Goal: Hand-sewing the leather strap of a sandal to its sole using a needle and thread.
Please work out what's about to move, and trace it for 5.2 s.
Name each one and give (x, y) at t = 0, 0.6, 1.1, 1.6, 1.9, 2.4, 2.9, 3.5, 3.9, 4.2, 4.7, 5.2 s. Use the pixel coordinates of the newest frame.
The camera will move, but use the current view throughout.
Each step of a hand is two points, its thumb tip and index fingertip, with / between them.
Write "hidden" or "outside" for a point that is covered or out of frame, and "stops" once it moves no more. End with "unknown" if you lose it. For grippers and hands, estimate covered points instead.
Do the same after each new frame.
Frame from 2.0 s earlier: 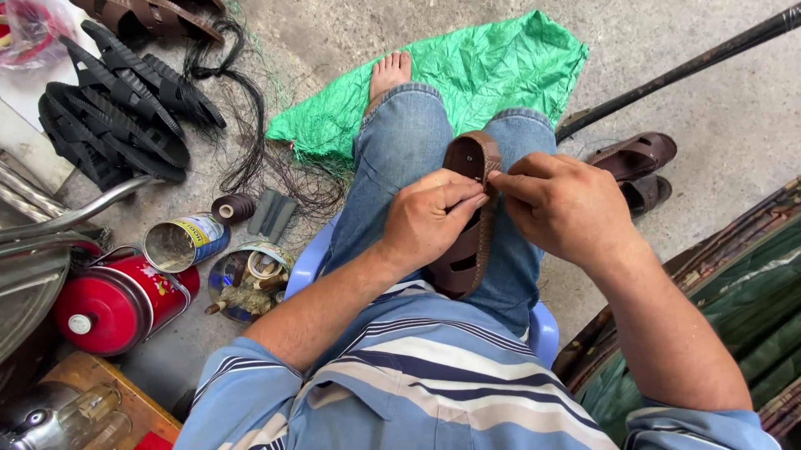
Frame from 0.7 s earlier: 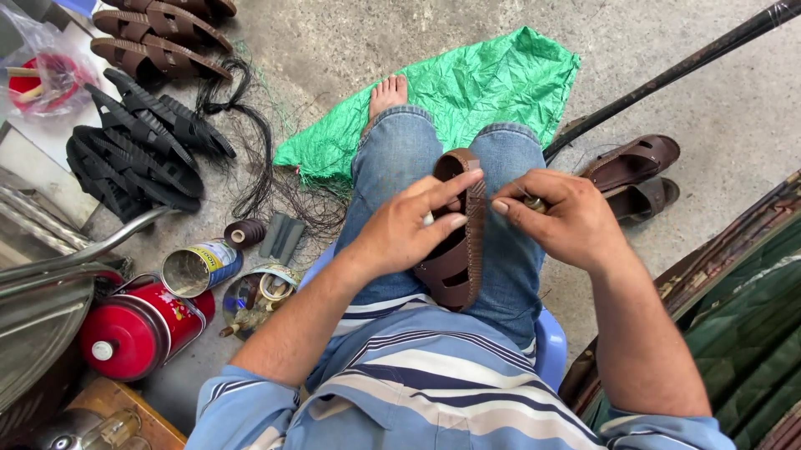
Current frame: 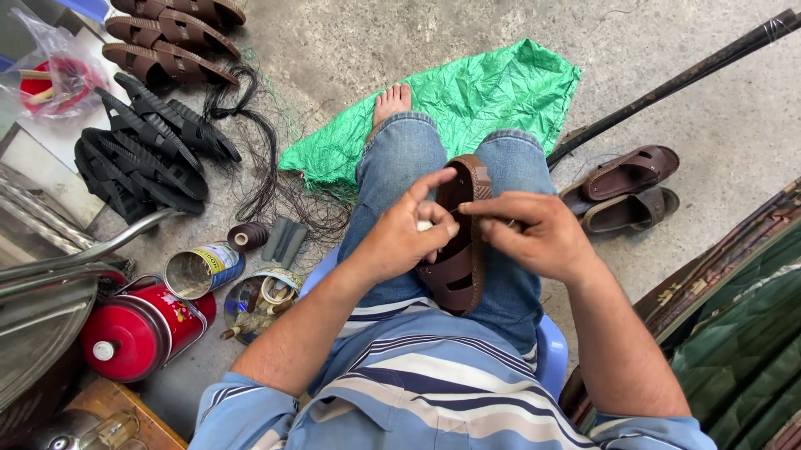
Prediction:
sewing awl: (511, 225) (504, 219) (724, 147) (530, 200) (530, 201) (540, 193) (504, 198) (497, 195) (497, 199) (497, 196) (497, 196) (526, 206)
left hand: (454, 232)/(454, 171) (461, 213)/(458, 178) (424, 222)/(435, 213) (391, 213)/(433, 200) (450, 216)/(462, 196) (265, 123)/(274, 124) (470, 212)/(463, 197) (480, 210)/(479, 198) (475, 206)/(478, 195) (436, 215)/(437, 208) (456, 196)/(488, 168) (461, 206)/(479, 172)
right hand: (484, 221)/(469, 204) (476, 220)/(462, 201) (711, 121)/(743, 82) (495, 196)/(491, 187) (491, 199)/(490, 191) (537, 206)/(509, 179) (514, 209)/(484, 190) (507, 213)/(492, 192) (499, 209)/(491, 196) (501, 209)/(490, 194) (504, 216)/(484, 193) (489, 207)/(488, 201)

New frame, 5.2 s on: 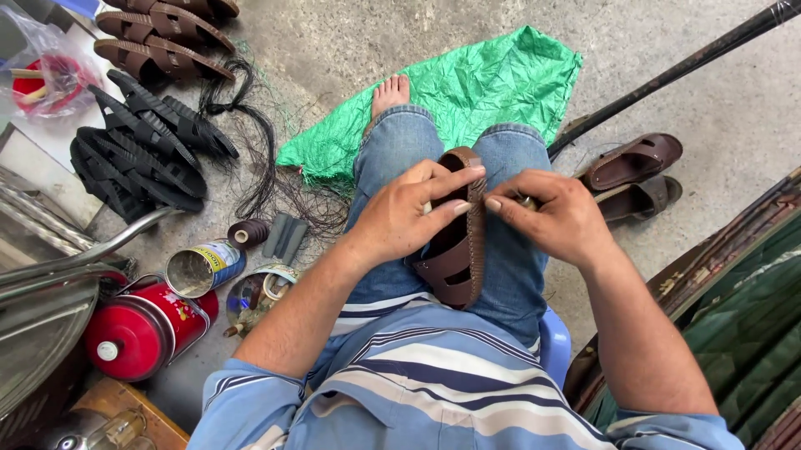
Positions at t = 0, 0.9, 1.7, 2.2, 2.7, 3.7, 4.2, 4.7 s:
brown leather sandal: (456, 231) (455, 237) (454, 236) (455, 230) (453, 234) (485, 212) (471, 222) (468, 230)
sewing awl: (527, 202) (527, 193) (484, 205) (587, 173) (530, 192) (552, 261) (520, 245) (562, 210)
left hand: (462, 205)/(479, 169) (476, 206)/(482, 182) (443, 202)/(442, 167) (431, 206)/(444, 198) (440, 208)/(449, 183) (500, 251)/(496, 221) (480, 246)/(475, 207) (283, 135)/(279, 129)
right hand: (489, 205)/(489, 198) (489, 189)/(494, 186) (465, 207)/(460, 196) (566, 156)/(566, 122) (495, 191)/(492, 181) (519, 232)/(529, 220) (495, 237)/(495, 227) (555, 227)/(540, 187)

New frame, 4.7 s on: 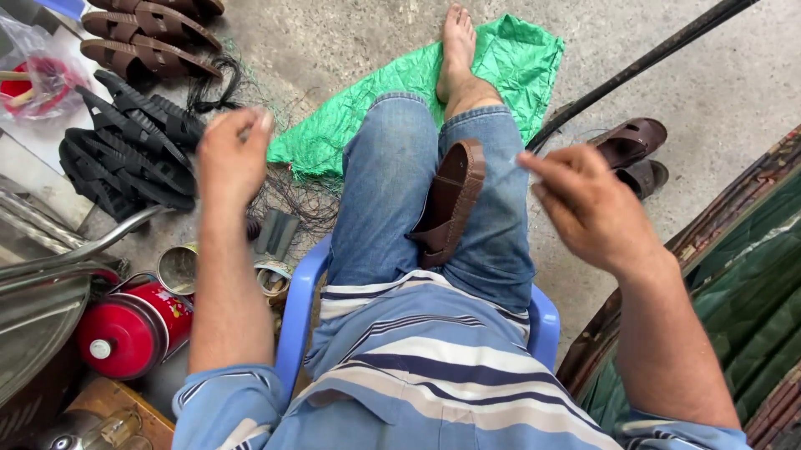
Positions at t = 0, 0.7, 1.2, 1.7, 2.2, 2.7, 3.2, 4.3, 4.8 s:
brown leather sandal: (451, 204) (458, 203) (470, 191) (470, 195) (461, 202) (459, 201) stops
sewing awl: (541, 180) (496, 186) (516, 187) (515, 195) (510, 194) (535, 194) (486, 198) (521, 198) (539, 171)
thin sewing thread: (448, 180) hidden hidden hidden hidden hidden hidden (479, 186) (454, 177)
left hand: (267, 117)/(263, 113) (469, 193)/(473, 185) (486, 186)/(491, 178) (473, 184)/(482, 178) (471, 171)/(500, 161) (462, 188)/(488, 158) (449, 199)/(456, 144) (459, 188)/(468, 172) (396, 135)/(404, 117)
right hand: (535, 197)/(519, 158) (511, 204)/(486, 181) (512, 188)/(500, 175) (505, 196)/(491, 182) (522, 219)/(495, 183) (501, 187)/(502, 178) (463, 194)/(461, 183) (491, 194)/(488, 187) (529, 175)/(515, 155)

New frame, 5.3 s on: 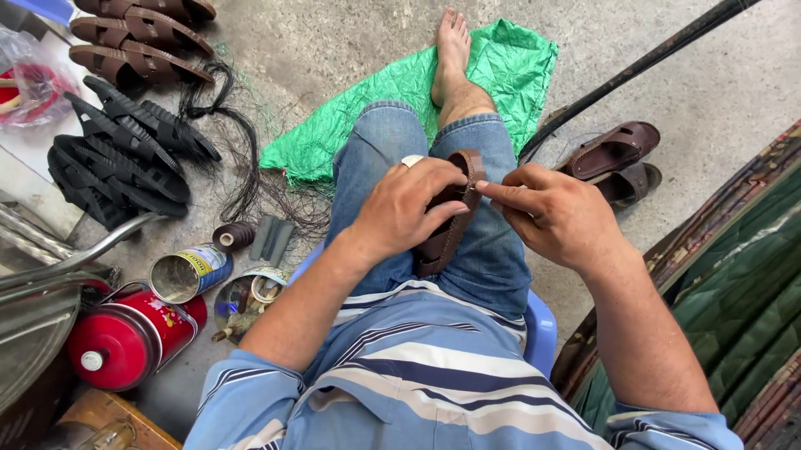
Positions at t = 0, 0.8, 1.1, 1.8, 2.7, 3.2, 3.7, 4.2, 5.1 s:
brown leather sandal: (451, 214) (462, 197) (454, 211) (453, 216) (450, 215) (455, 210) (453, 211) (455, 213) (450, 217)
sewing awl: (493, 198) (504, 191) (504, 200) (542, 197) (494, 200) (489, 190) (491, 191) (497, 202) (526, 205)
left hand: (463, 203)/(467, 178) (480, 195)/(484, 189) (430, 202)/(427, 200) (473, 188)/(496, 176) (457, 208)/(457, 192) (465, 197)/(470, 191) (468, 200)/(475, 193) (463, 195)/(473, 184) (453, 204)/(479, 170)
right hand: (496, 203)/(482, 189) (499, 194)/(490, 186) (500, 200)/(490, 192) (548, 218)/(519, 186) (498, 207)/(485, 196) (506, 206)/(487, 192) (493, 196)/(489, 189) (490, 202)/(484, 191) (488, 202)/(488, 192)

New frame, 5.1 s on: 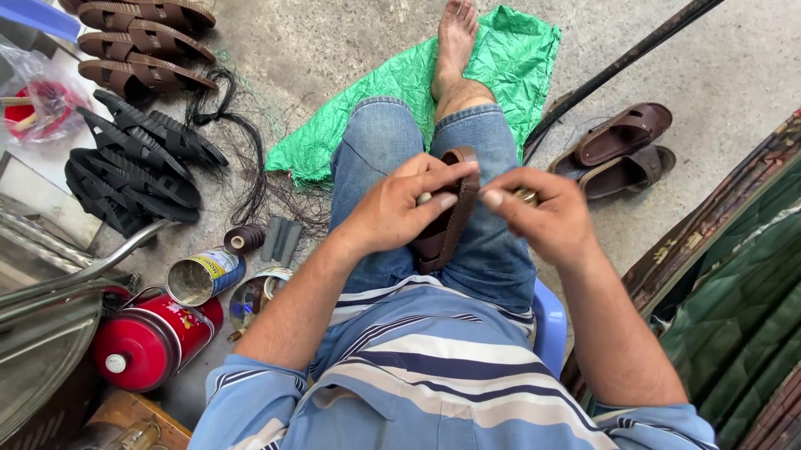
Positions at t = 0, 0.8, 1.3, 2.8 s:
sewing awl: (524, 196) (701, 144) (512, 196) (490, 186)
left hand: (450, 199)/(474, 164) (414, 200)/(431, 191) (394, 189)/(413, 206) (457, 197)/(456, 189)
right hand: (486, 196)/(486, 186) (691, 111)/(725, 87) (484, 193)/(479, 188) (505, 194)/(471, 177)

